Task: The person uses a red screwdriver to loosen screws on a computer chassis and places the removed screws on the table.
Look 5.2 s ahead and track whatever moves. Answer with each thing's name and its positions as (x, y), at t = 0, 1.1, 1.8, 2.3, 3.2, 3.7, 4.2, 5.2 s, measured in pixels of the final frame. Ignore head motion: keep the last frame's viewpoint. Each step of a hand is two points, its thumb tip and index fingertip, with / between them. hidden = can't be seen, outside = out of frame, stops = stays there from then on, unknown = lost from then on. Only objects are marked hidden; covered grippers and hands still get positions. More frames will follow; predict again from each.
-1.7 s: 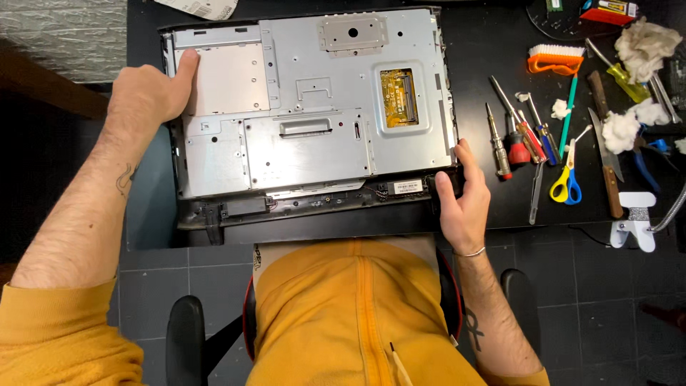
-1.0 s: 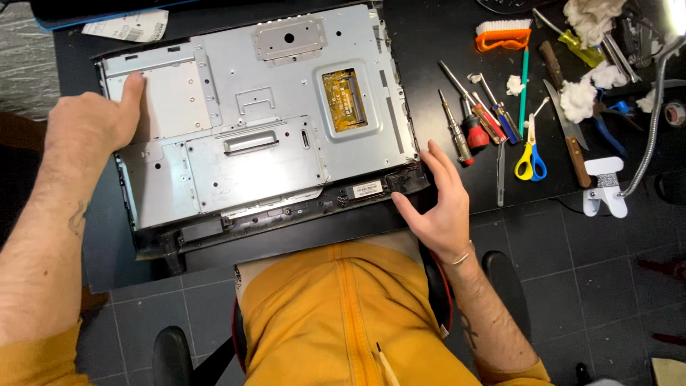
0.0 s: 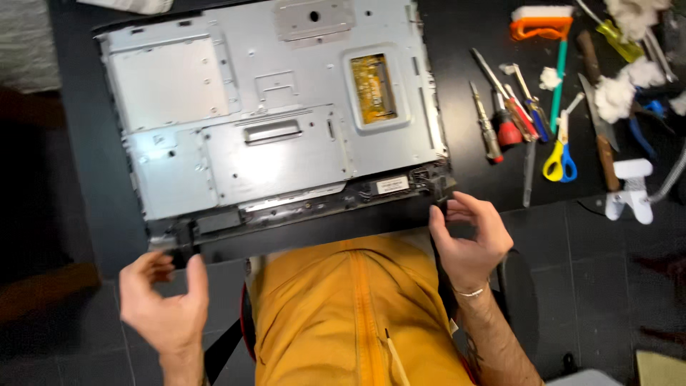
stubby red and black screwdriver: (506, 125) (506, 125) (506, 125) (506, 125) (506, 125) (506, 125) (506, 125) (557, 131)
black plastic foot piece: (183, 244) (163, 240) outside outside outside hidden hidden hidden
black plastic foot piece: (439, 195) (334, 221) outside outside outside hidden hidden hidden
left hand: (184, 256)/(157, 254) (175, 249)/(154, 240) outside outside outside (138, 229)/(136, 218) (266, 241)/(283, 233) (271, 234)/(280, 244)
right hand: (436, 206)/(450, 199) (350, 227)/(364, 212) outside outside (440, 27)/(441, 12) (547, 168)/(542, 167) (531, 169)/(532, 165) (539, 137)/(549, 131)

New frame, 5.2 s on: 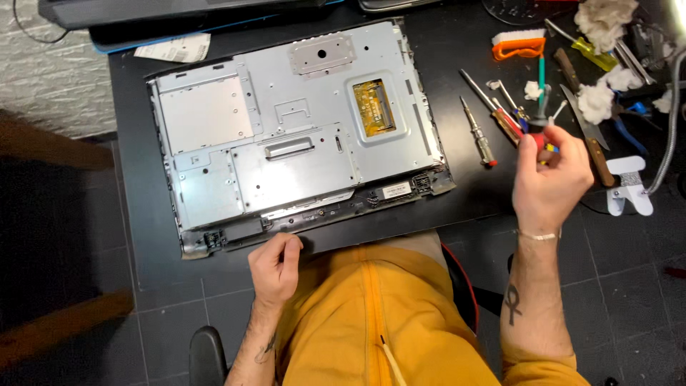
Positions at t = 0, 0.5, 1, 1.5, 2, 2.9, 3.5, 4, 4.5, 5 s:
stubby red and black screwdriver: (538, 134) (346, 240) (337, 235) (337, 234) (329, 234) (333, 230) stops
left hand: (292, 239)/(300, 250) (328, 232)/(327, 222) (327, 230)/(322, 208) (328, 231)/(323, 206) (301, 209)/(294, 176) (313, 166)/(310, 126) (340, 255)/(340, 234) (334, 251)/(333, 232) (340, 251)/(339, 235) (338, 250)/(337, 235)
right hand: (524, 141)/(531, 135) (354, 240)/(344, 249) (341, 231)/(333, 244) (338, 227)/(336, 247) (330, 223)/(321, 237) (327, 225)/(327, 234) (348, 233)/(335, 232) (340, 239)/(336, 230) (332, 248)/(328, 232) (339, 246)/(341, 231)

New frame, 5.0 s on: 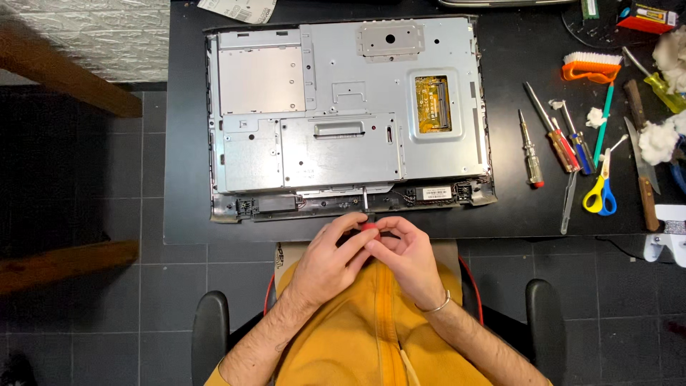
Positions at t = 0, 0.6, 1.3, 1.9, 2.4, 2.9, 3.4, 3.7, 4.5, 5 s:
right hand: (369, 241)/(373, 227) (376, 238)/(365, 228) (370, 239)/(362, 227) (376, 239)/(364, 229) (377, 243)/(365, 234) (393, 233)/(382, 228) (417, 208)/(423, 190) (417, 208)/(421, 190) (443, 214)/(403, 218) (383, 239)/(378, 238)

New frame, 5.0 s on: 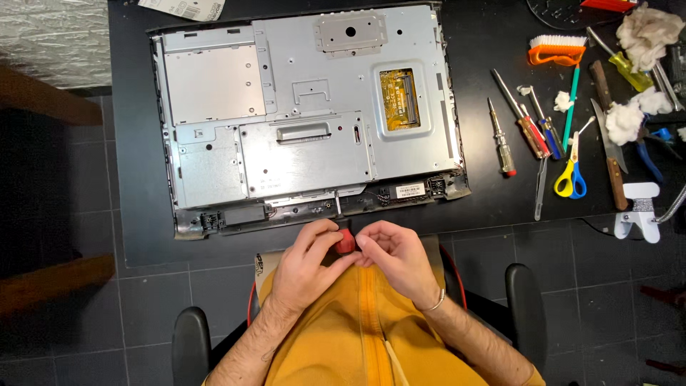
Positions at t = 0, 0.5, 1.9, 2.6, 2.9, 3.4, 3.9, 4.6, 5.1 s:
stubby red and black screwdriver: (343, 234) (343, 223) (342, 226) (342, 223) (347, 229) (346, 228) (346, 227) (345, 239) (388, 244)
small metal screw: hidden hidden hidden hidden hidden hidden hidden (334, 204) (381, 220)
left hand: (356, 250)/(343, 235) (350, 252)/(350, 234) (351, 246)/(353, 232) (356, 247)/(349, 229) (356, 249)/(350, 231) (359, 248)/(353, 225) (361, 251)/(349, 220) (325, 218)/(329, 199) (380, 218)/(377, 219)
right hand: (360, 239)/(355, 238) (340, 249)/(337, 239) (348, 244)/(346, 227) (350, 242)/(341, 231) (356, 239)/(340, 232) (358, 236)/(341, 232) (346, 242)/(342, 233) (344, 261)/(350, 246) (394, 252)/(380, 249)

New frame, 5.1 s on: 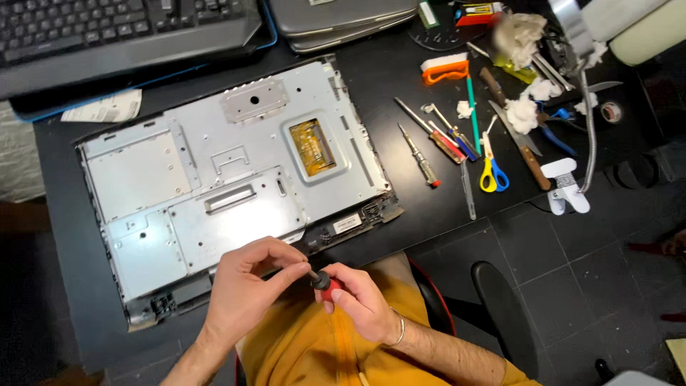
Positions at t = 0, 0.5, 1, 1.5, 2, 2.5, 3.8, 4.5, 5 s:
stubby red and black screwdriver: (325, 283) (418, 228) (423, 227) (425, 224) (430, 213) (323, 268) (220, 303) stops
small metal screw: (307, 264) (396, 64) hidden hidden hidden hidden hidden hidden hidden
left hand: (306, 261)/(303, 263) (390, 67)/(397, 64) (443, 20)/(454, 11) (444, 8)/(442, 8) (348, 95)/(363, 73) (228, 307)/(239, 293) (210, 319)/(209, 290) (212, 319)/(211, 288) (222, 324)/(206, 294)
right hand: (331, 289)/(319, 290) (422, 236)/(406, 238) (430, 224)/(411, 225) (434, 219)/(414, 225) (432, 219)/(418, 218) (321, 273)/(319, 264) (230, 316)/(223, 312) (225, 314)/(211, 316) (222, 311)/(211, 315)

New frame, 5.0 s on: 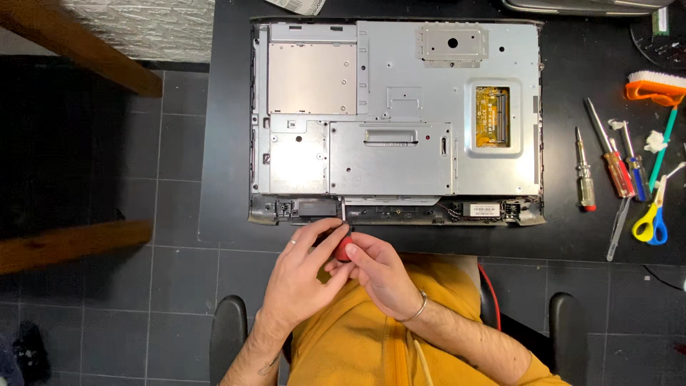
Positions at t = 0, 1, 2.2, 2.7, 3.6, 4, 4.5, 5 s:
left hand: (347, 258)/(346, 226) (352, 258)/(338, 190) (346, 258)/(345, 243) stops
right hand: (348, 247)/(331, 244) (344, 250)/(326, 245) (348, 257)/(341, 244) (353, 253)/(344, 243) (356, 252)/(344, 246) (357, 251)/(345, 242) (355, 250)/(340, 252) (352, 253)/(335, 252)

